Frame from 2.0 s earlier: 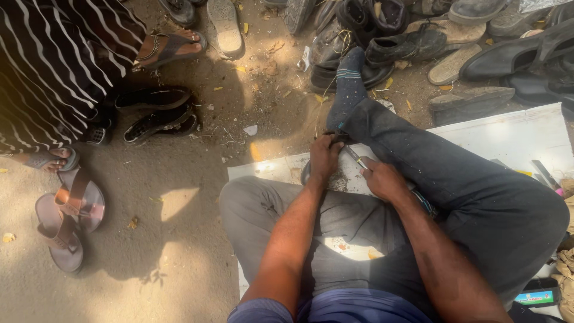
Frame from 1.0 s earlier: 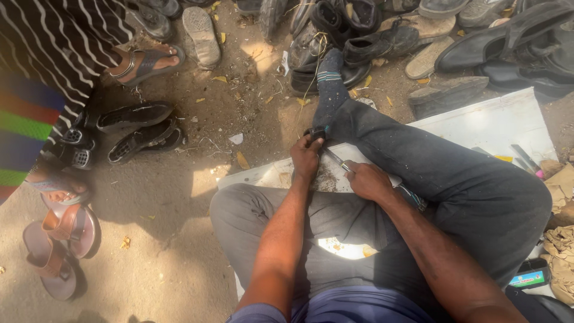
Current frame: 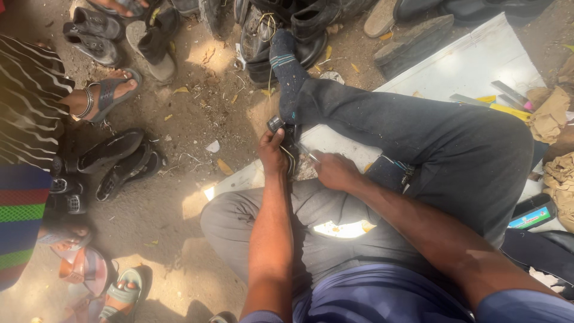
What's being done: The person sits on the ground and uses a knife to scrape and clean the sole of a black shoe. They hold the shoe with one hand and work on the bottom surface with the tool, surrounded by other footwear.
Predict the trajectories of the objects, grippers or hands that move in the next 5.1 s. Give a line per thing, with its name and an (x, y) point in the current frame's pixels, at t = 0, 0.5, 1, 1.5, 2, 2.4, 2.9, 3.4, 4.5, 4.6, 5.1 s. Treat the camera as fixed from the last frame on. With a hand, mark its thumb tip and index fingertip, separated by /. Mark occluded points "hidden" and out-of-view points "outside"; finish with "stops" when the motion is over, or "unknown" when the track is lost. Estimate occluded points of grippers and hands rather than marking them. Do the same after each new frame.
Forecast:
knife: (309, 154) (316, 161) (311, 156) (309, 150) (316, 167) (320, 181) (325, 180) (325, 174) (309, 157) (307, 156) (316, 172)
small black strap shoe: (283, 139) (282, 138) (283, 138) (286, 137) (288, 137) (290, 139) (303, 143) (310, 141) (292, 145) (292, 145) (291, 157)
left hand: (280, 130)/(279, 126) (276, 129)/(276, 125) (277, 125)/(276, 120) (301, 154)/(288, 149) (301, 154)/(297, 152) (301, 151)/(299, 148) (303, 150)/(303, 143) (299, 150)/(304, 139) (294, 154)/(284, 153) (294, 154)/(283, 154) (295, 174)/(285, 172)
right hand: (316, 163)/(313, 155) (329, 180)/(325, 168) (323, 169)/(319, 157) (316, 159)/(312, 150) (321, 174)/(319, 165) (321, 187)/(320, 177) (325, 190)/(327, 179) (323, 186)/(327, 175) (317, 165)/(316, 161) (316, 164)/(316, 162) (333, 178)/(330, 176)

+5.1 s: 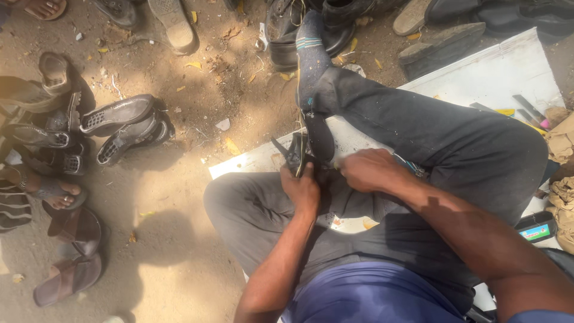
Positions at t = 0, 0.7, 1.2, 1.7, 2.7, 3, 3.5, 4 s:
knife: (332, 165) (328, 153) (334, 159) (329, 157) (332, 116) (320, 133) (317, 130) (333, 124)
small black strap shoe: (308, 148) (297, 131) (277, 130) hidden hidden hidden hidden hidden
black shoe sole: hidden hidden (312, 138) (312, 138) (157, 96) outside (45, 19) (59, 37)
small black shoe: hidden hidden outside outside outside outside outside (293, 123)
thin yellow string: (299, 90) (299, 90) (299, 90) (499, 105) (386, 71) stops
left hand: (310, 166)/(300, 162) (312, 137)/(300, 136) (276, 144)/(272, 136) (491, 246)/(514, 189) (178, 118)/(178, 119) (279, 19)/(279, 21) outside (294, 138)/(293, 136)
right hand: (349, 173)/(345, 171) (338, 162)/(333, 151) (342, 166)/(337, 154) (342, 168)/(339, 157) (346, 138)/(345, 122) (333, 145)/(330, 130) (334, 145)/(330, 133) (344, 145)/(343, 132)

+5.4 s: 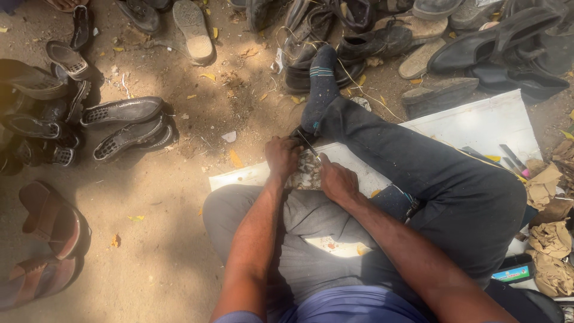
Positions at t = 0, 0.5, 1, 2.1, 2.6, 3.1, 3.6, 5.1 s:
knife: (313, 151) (310, 147) (311, 162) (340, 179) (337, 186) (334, 182) (335, 171) (320, 179)
small black shoe: (295, 144) (295, 140) (299, 140) (322, 150) (320, 150) (322, 148) (321, 152) (324, 148)
left hand: (301, 144)/(299, 142) (301, 141)/(299, 138) (301, 143)/(300, 139) (328, 167)/(325, 163) (328, 161)/(323, 157) (326, 151)/(324, 151) (324, 154)/(324, 155) (322, 148)/(325, 146)
right hand: (322, 168)/(324, 154) (318, 164)/(313, 161) (316, 174)/(312, 167) (341, 186)/(340, 185) (337, 193)/(337, 194) (333, 190)/(330, 193) (341, 180)/(337, 187) (314, 191)/(314, 188)

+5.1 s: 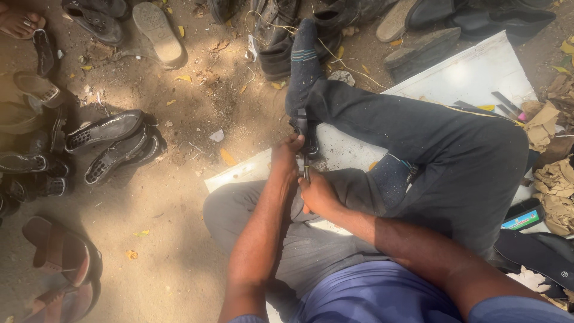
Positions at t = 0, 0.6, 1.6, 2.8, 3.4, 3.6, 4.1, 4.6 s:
knife: (306, 168) (326, 167) (330, 145) (316, 144) (306, 133) (307, 132) (301, 141) (300, 151)
small black shoe: (305, 136) (311, 137) (284, 131) (281, 133) (275, 130) stops
left hand: (303, 137)/(306, 135) (313, 152)/(315, 149) (314, 132)/(310, 125) (288, 125)/(283, 121) (287, 127)/(284, 123) (287, 127)/(284, 123) (282, 125)/(283, 122) (275, 123)/(276, 118)
right hand: (301, 181)/(302, 178) (327, 175)/(326, 183) (340, 152)/(335, 146) (329, 153)/(325, 146) (320, 149)/(318, 141) (319, 142)/(317, 136) (308, 151)/(307, 145) (306, 164)/(307, 157)

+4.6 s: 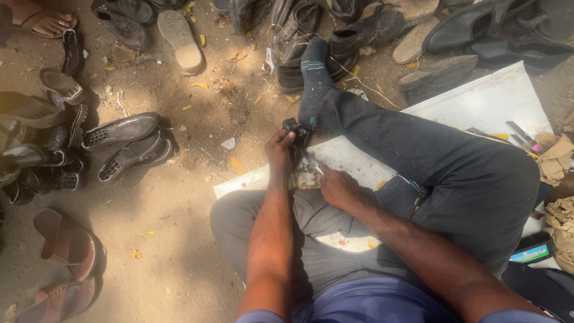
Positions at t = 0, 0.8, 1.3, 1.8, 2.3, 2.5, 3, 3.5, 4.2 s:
knife: (314, 164) (323, 162) (322, 165) (322, 175) (316, 172) (322, 168) (324, 171) (319, 173) (319, 175)
small black shoe: (295, 139) (296, 138) (302, 138) (302, 141) (303, 147) (292, 150) (291, 152) (207, 152) (223, 150)
left hand: (291, 134)/(293, 129) (309, 155)/(306, 151) (313, 153)/(309, 151) (313, 150)/(314, 153) (284, 144)/(295, 149) (280, 146)/(289, 148) (285, 161)/(278, 161) (227, 155)/(214, 154) (244, 155)/(234, 150)
right hand: (319, 178)/(320, 170) (327, 170)/(325, 163) (325, 174)/(324, 169) (322, 186)/(324, 180) (318, 195)/(320, 180) (326, 193)/(327, 178) (327, 193)/(328, 184) stops

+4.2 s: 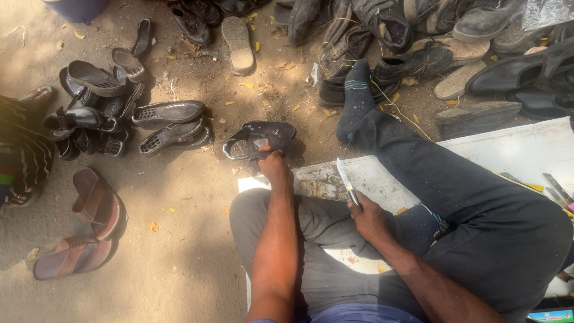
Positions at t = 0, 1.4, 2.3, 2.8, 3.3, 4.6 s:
knife: (346, 182) (344, 169) (339, 164) (335, 163) (329, 165) (337, 207)
small black shoe: (259, 141) (328, 154) (332, 151) (332, 154) (323, 154) (285, 158)
left hand: (278, 150)/(269, 143) (321, 154)/(315, 151) (327, 149)/(320, 143) (326, 152)/(321, 148) (313, 155)/(308, 152) (284, 150)/(284, 154)
right hand: (349, 204)/(350, 191) (351, 186)/(350, 176) (341, 171)/(342, 169) (339, 172)/(340, 172) (335, 177)/(333, 176) (359, 210)/(352, 203)

